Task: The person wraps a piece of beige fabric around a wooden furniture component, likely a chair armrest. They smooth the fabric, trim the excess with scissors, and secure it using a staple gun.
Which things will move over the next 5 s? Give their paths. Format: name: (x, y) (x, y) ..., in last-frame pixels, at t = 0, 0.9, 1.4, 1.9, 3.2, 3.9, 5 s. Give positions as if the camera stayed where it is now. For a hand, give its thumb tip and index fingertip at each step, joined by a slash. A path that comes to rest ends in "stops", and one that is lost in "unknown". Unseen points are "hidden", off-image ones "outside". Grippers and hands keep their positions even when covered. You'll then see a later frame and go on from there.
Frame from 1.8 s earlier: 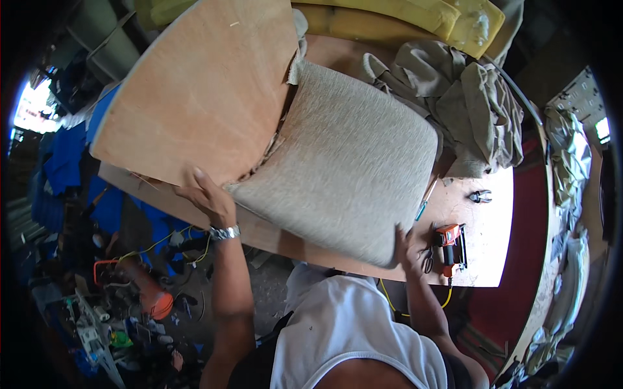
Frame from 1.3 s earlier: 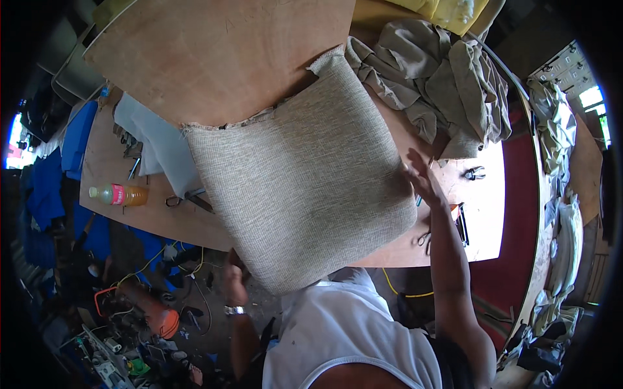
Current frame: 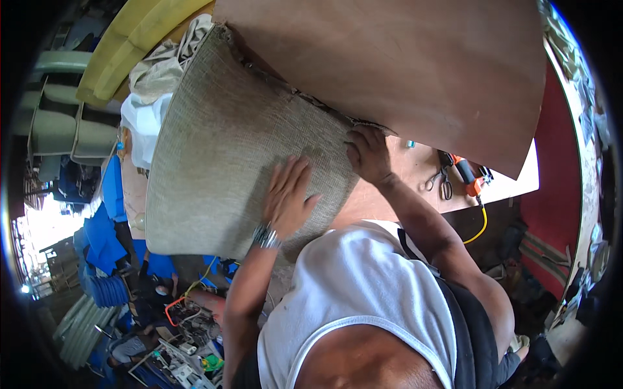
plywood chair with beige fabric-covered cushion: (268, 131) (262, 132) (257, 134) (254, 131) (267, 135) (283, 131) (313, 129)
orange and black pneumatic staple gun: (467, 173) (467, 173) (467, 173) (467, 173) (471, 161) (404, 96) (388, 96)
left hand: (313, 195)/(302, 166) (318, 130)/(313, 114) (318, 132)/(314, 115) (305, 137)/(309, 116) (342, 118)/(330, 108) (351, 116)/(342, 105) (390, 124)/(387, 103)
right hand: (348, 146)/(350, 132) (341, 108)/(349, 104) (321, 95)/(319, 89) (307, 146)/(313, 117) (460, 181)/(474, 171) (401, 122)/(414, 114) (369, 93)/(394, 95)

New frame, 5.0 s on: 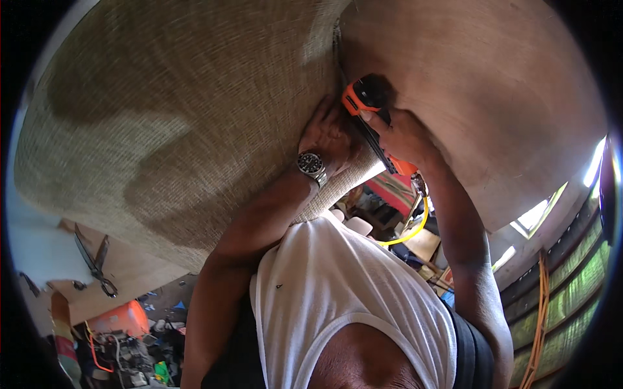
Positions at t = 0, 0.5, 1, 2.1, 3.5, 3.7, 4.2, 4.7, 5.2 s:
plywood chair with beige fabric-covered cushion: (224, 107) (234, 99) (235, 100) (235, 91) (237, 79) (230, 84) (236, 91) stops
orange and black pneumatic staple gun: (375, 122) (371, 117) (371, 118) (366, 112) (383, 104) (373, 99) (367, 99) (383, 102) (379, 90)
left hand: (360, 144)/(354, 111) (365, 174)/(363, 137) (358, 177)/(360, 138) (356, 183)/(360, 136) (355, 138)/(352, 106) (361, 137)/(356, 109) (365, 155)/(348, 127) (369, 152)/(356, 122) (371, 155)/(358, 123)
right hand: (364, 115)/(374, 115) (361, 119)/(377, 126) (363, 131)/(386, 133) (358, 123)/(384, 132) (387, 105)/(387, 110) (373, 100)/(379, 103) (361, 102)/(376, 109) (376, 97)/(380, 95) (373, 87)/(377, 95)

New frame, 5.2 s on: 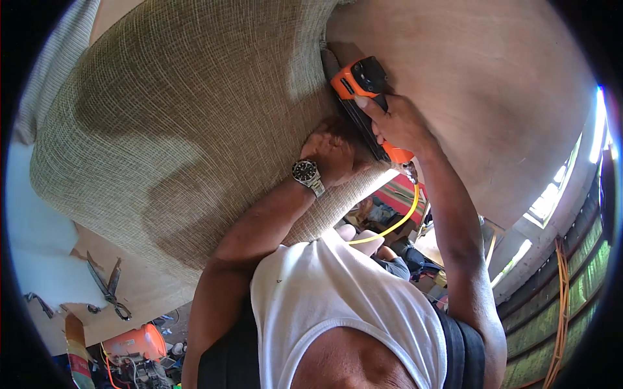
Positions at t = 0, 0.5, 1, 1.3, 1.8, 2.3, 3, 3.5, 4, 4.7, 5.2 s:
plywood chair with beige fabric-covered cushion: (229, 117) (229, 115) (228, 119) (229, 120) (226, 117) (226, 116) (272, 115) (264, 141) (312, 165) (273, 113) (289, 117)
orange and black pneumatic staple gun: (368, 102) (374, 104) (371, 117) (370, 87) (359, 60) (364, 92) (421, 236) (384, 179) (385, 169) (412, 183) (412, 183)
left hand: (367, 169)/(352, 137) (364, 163)/(355, 139) (360, 166)/(354, 157) (359, 165)/(353, 156) (359, 164)/(354, 156) (360, 161)/(354, 153) (334, 216)/(351, 176) (255, 236)/(244, 225) (307, 244)/(295, 237) (367, 120)/(364, 112) (379, 133)/(379, 116)
right hand: (358, 100)/(365, 108) (366, 97)/(373, 110) (365, 115)/(372, 120) (366, 79)/(377, 102) (357, 53)/(372, 82) (357, 81)/(368, 101) (409, 232)/(405, 231) (372, 183)/(381, 170) (370, 171)/(378, 159) (360, 237)/(365, 228) (394, 185)/(396, 174)

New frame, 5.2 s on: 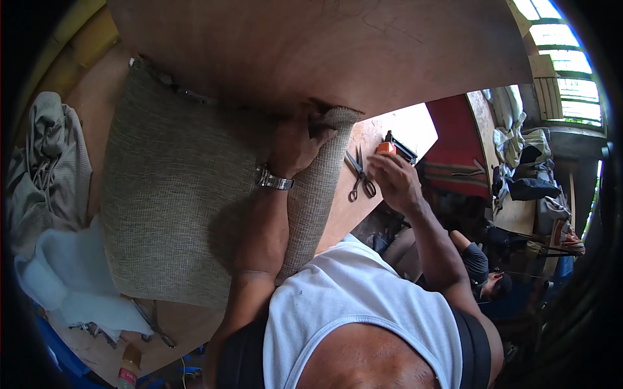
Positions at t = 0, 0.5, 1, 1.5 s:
left hand: (325, 126)/(313, 110) (317, 115)/(305, 112) (310, 121)/(309, 105) (316, 125)/(316, 120)
right hand: (376, 170)/(371, 158) (347, 137)/(345, 120) (335, 124)/(338, 127) (337, 128)/(338, 121)

